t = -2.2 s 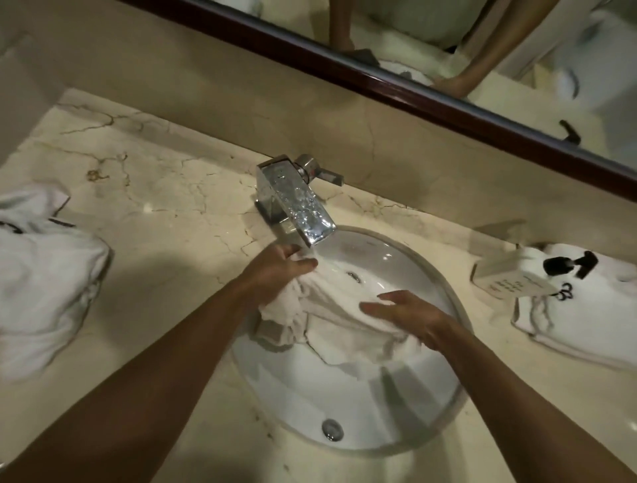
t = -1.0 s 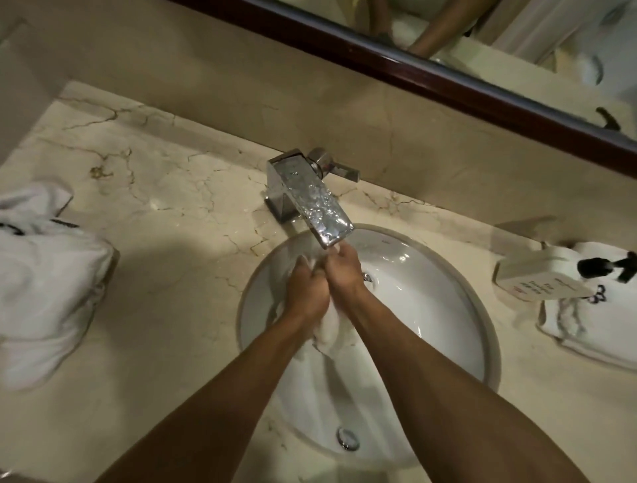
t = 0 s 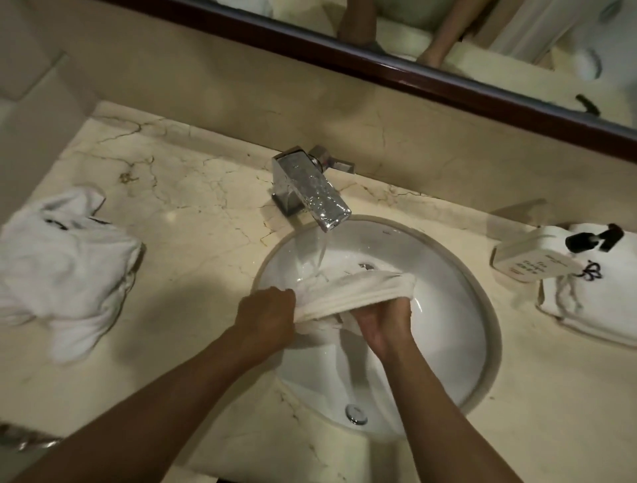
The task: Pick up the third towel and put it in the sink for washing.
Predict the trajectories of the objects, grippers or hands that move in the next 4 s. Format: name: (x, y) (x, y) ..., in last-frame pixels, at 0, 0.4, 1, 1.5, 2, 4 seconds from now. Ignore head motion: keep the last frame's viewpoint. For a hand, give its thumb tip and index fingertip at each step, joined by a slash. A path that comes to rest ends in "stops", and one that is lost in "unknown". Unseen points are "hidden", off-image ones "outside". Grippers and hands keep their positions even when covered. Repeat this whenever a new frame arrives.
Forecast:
wet white towel with embroidered logo: (343, 297) (356, 266) (359, 289) (342, 310) (336, 275) (330, 275)
left hand: (294, 323)/(287, 307) (321, 301)/(334, 292) (305, 275)/(324, 276) (293, 290)/(310, 303) (333, 231)/(332, 242) (303, 246)/(315, 248)
right hand: (384, 272)/(365, 270) (396, 247)/(372, 231) (403, 279)/(382, 262) (395, 296)/(366, 303) (335, 240)/(332, 248) (308, 227)/(301, 243)

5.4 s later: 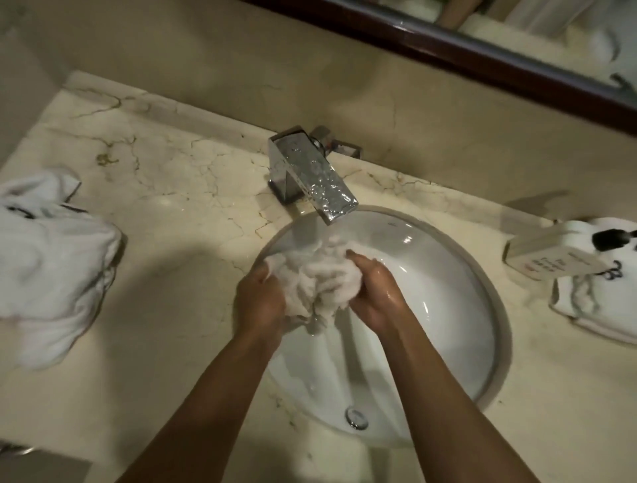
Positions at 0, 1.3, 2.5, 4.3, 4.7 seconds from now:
wet white towel with embroidered logo: (314, 282) (325, 279) (329, 291) (332, 282) (332, 284)
left hand: (271, 278)/(280, 263) (312, 237)/(321, 249) (307, 254)/(321, 266) (297, 253)/(315, 246) unknown
right hand: (342, 258)/(331, 261) (337, 256)/(332, 255) (322, 240)/(311, 254) (353, 254)/(336, 265) unknown

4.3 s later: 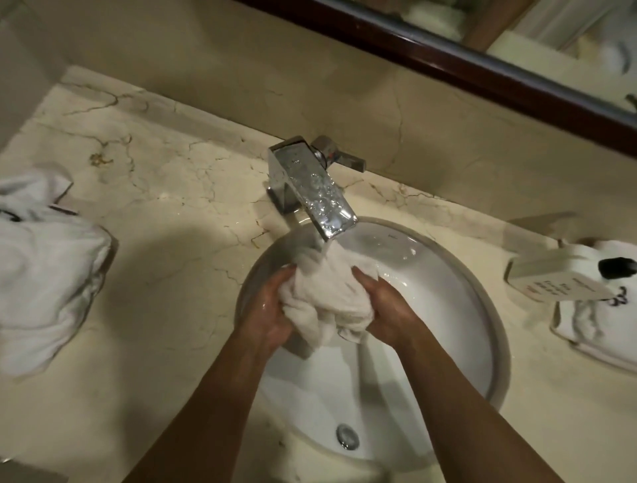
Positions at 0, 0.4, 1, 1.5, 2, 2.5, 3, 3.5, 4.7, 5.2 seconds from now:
wet white towel with embroidered logo: (328, 296) (329, 298) (329, 302) (327, 311) (329, 323) (330, 304) (335, 297) (327, 303) (352, 290) (317, 289)

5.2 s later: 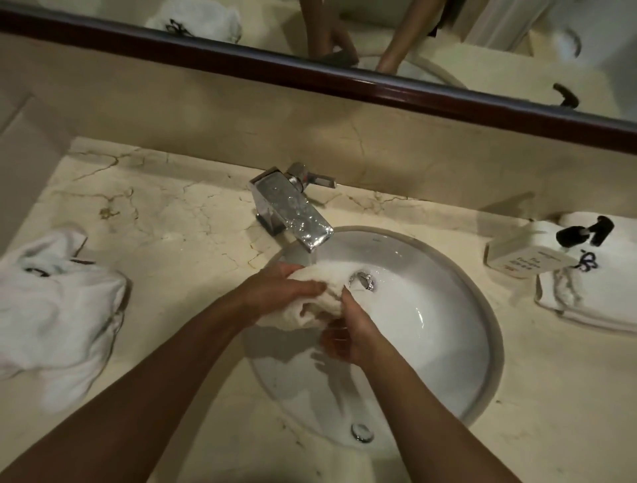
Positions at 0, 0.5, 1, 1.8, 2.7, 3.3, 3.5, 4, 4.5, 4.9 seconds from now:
wet white towel with embroidered logo: (311, 297) (326, 298) (339, 295) (313, 292) (313, 288) (319, 285) (321, 290) (315, 288) (334, 306) (349, 301)
left hand: (326, 288)/(323, 285) (340, 307)/(341, 287) (329, 269)/(328, 257) (308, 243)/(316, 242) (305, 260)/(310, 259) (328, 285)/(325, 272) (325, 269)/(318, 266) (312, 279)/(327, 282) (308, 264)/(337, 265) (348, 305)/(319, 264)
right hand: (339, 279)/(319, 312) (316, 299)/(314, 283) (334, 285)/(340, 267) (304, 261)/(292, 265) (324, 251)/(314, 261) (355, 296)/(356, 295) (338, 271)/(329, 276) (314, 301)/(311, 273) (306, 281)/(323, 271) (348, 301)/(334, 286)

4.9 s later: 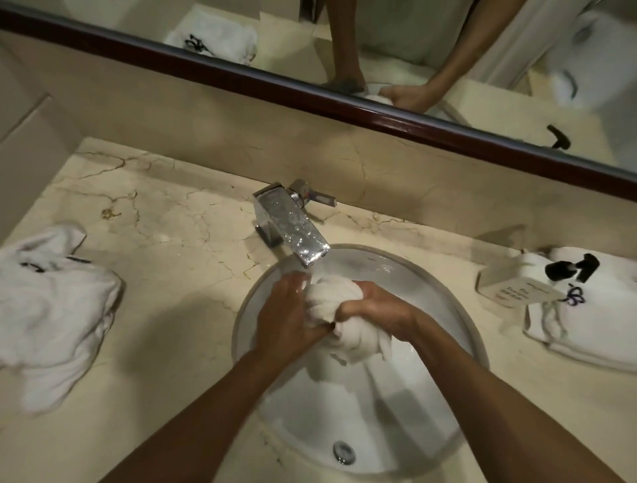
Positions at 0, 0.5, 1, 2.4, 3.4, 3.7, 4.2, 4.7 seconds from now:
wet white towel with embroidered logo: (340, 319) (333, 315) (317, 326) (347, 338) (391, 370) (389, 386) (360, 369) (387, 337)
left hand: (339, 323)/(314, 279) (337, 288)/(338, 270) (319, 303)/(320, 292) (357, 227)/(334, 217) (366, 314)/(387, 327) (384, 307)/(405, 333) (374, 314)/(367, 322) (389, 341)/(367, 294)
right hand: (339, 318)/(327, 303) (346, 301)/(336, 296) (313, 300)/(328, 293) (343, 328)/(338, 344) (420, 373)/(376, 361) (392, 387)/(353, 395) (340, 398)/(336, 386) (417, 357)/(411, 347)

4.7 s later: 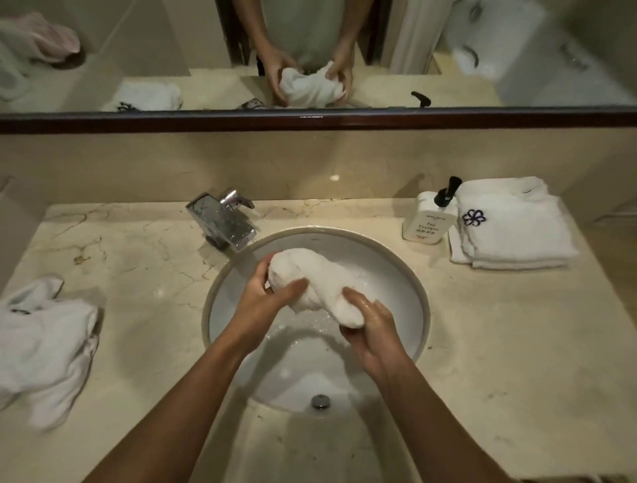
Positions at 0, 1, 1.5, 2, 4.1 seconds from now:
wet white towel with embroidered logo: (314, 284) (316, 277) (274, 269) (310, 277) (318, 275)
left hand: (307, 282)/(290, 256) (288, 275)/(308, 273) unknown
right hand: (339, 292)/(343, 291) (338, 246)/(342, 238) (268, 262)/(264, 257) (333, 247)/(336, 240) (327, 247)/(338, 238)

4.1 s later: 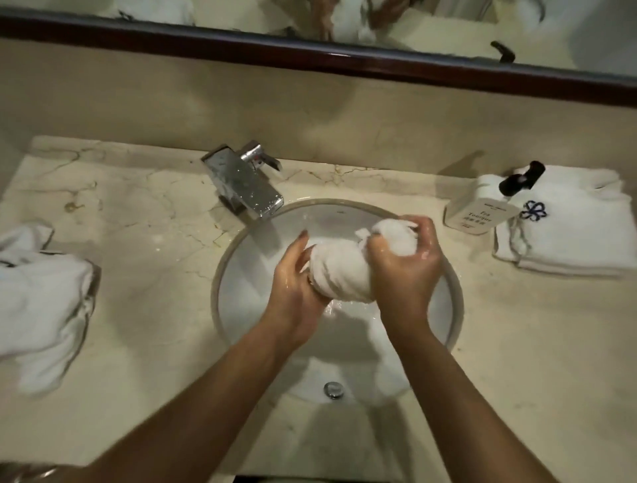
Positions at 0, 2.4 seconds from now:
wet white towel with embroidered logo: (356, 264) (334, 248)
right hand: (375, 234)/(392, 226) (322, 233)/(324, 207)

